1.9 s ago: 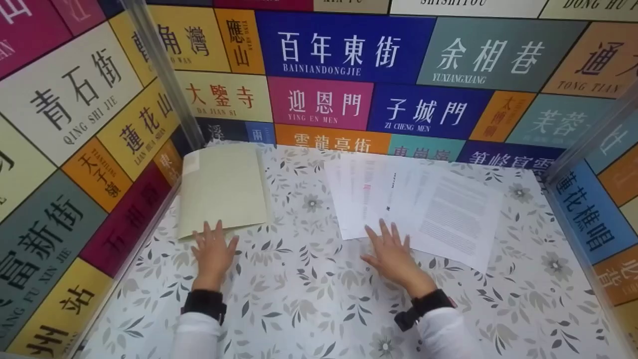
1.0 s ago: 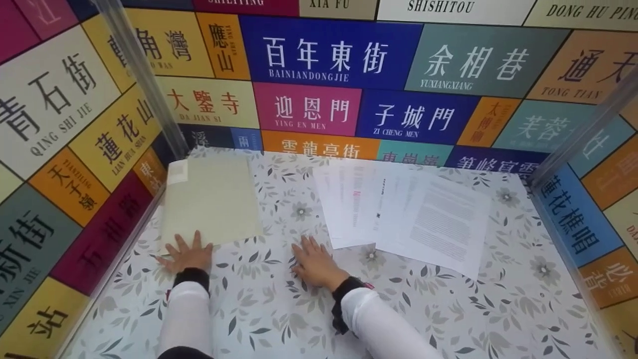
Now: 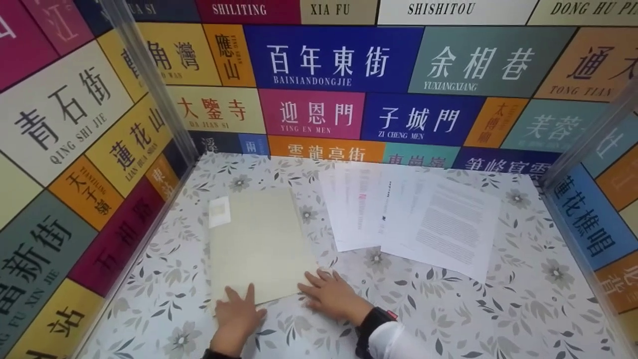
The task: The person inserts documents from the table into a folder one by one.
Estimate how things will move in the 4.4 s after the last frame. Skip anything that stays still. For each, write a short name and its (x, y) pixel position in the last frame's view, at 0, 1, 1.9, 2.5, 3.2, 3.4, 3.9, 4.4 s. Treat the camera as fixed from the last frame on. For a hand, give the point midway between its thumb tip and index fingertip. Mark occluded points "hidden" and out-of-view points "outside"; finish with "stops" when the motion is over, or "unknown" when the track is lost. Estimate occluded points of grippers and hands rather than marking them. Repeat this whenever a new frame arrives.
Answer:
pale beige clip folder: (259, 244) (268, 255) (265, 252) (265, 245) (298, 241) (314, 247) (342, 269) (356, 281)
left hand: (264, 293) (230, 274) (233, 270) (234, 264) (260, 262) (273, 266) (297, 277) (311, 284)
right hand: (309, 289) (322, 300) (323, 300) (323, 297) (360, 260) (376, 264) (399, 289) (409, 302)

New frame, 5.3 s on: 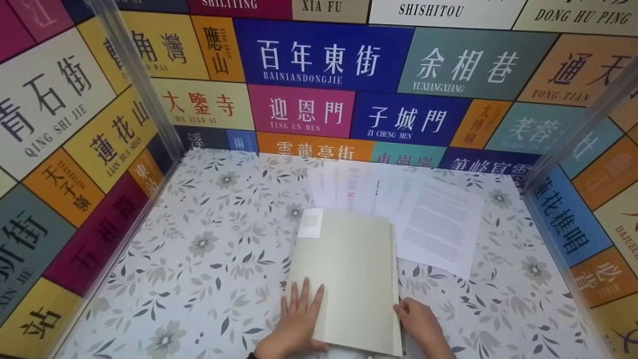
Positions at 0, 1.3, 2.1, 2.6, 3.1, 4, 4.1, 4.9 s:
pale beige clip folder: (344, 278) (345, 275) (342, 271) (331, 273) (308, 273) (296, 270) stops
left hand: (332, 312) (334, 311) (315, 305) (292, 300) (271, 308) (215, 294) (208, 294) (233, 276)
right hand: (402, 306) (385, 298) (385, 311) stops

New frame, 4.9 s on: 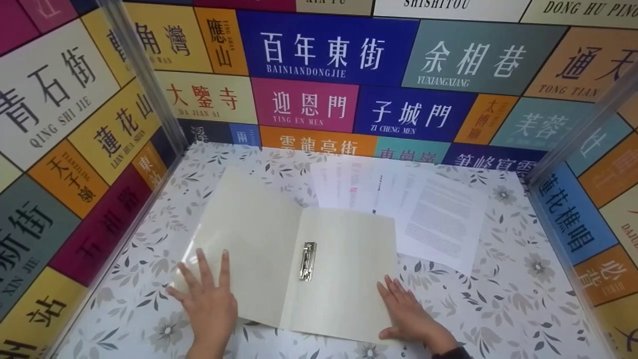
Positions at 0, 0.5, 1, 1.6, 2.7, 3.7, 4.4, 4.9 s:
left hand: (235, 269) (263, 263) (261, 259) (265, 261) (308, 268) unknown
right hand: (385, 305) (385, 305) (385, 305) (385, 305) (386, 305) (381, 308) (337, 266) (321, 261)

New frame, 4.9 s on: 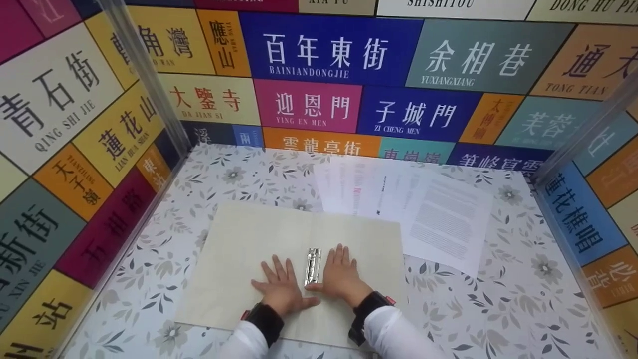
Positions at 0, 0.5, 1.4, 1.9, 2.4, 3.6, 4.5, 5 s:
right hand: (325, 263) (323, 264) (322, 265) (320, 262) (309, 264) (310, 258) (317, 234) (319, 231)

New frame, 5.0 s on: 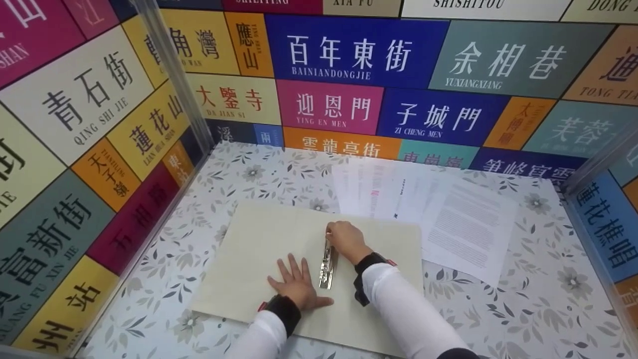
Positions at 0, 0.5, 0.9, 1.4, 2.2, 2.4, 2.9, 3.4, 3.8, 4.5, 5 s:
right hand: (335, 232) (334, 234) (334, 234) (343, 219) (440, 211) (469, 217) (502, 244) (499, 254) stops

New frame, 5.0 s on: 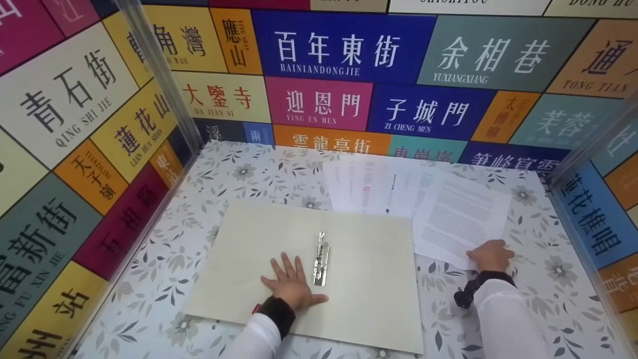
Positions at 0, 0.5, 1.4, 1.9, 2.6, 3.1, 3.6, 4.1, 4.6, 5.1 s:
white printed sheet: (463, 218) (464, 218) (467, 220) (478, 209) (421, 225) (372, 266) stops
right hand: (490, 245) (491, 248) (504, 248) (530, 235) (468, 260) (422, 292) (420, 295) stops

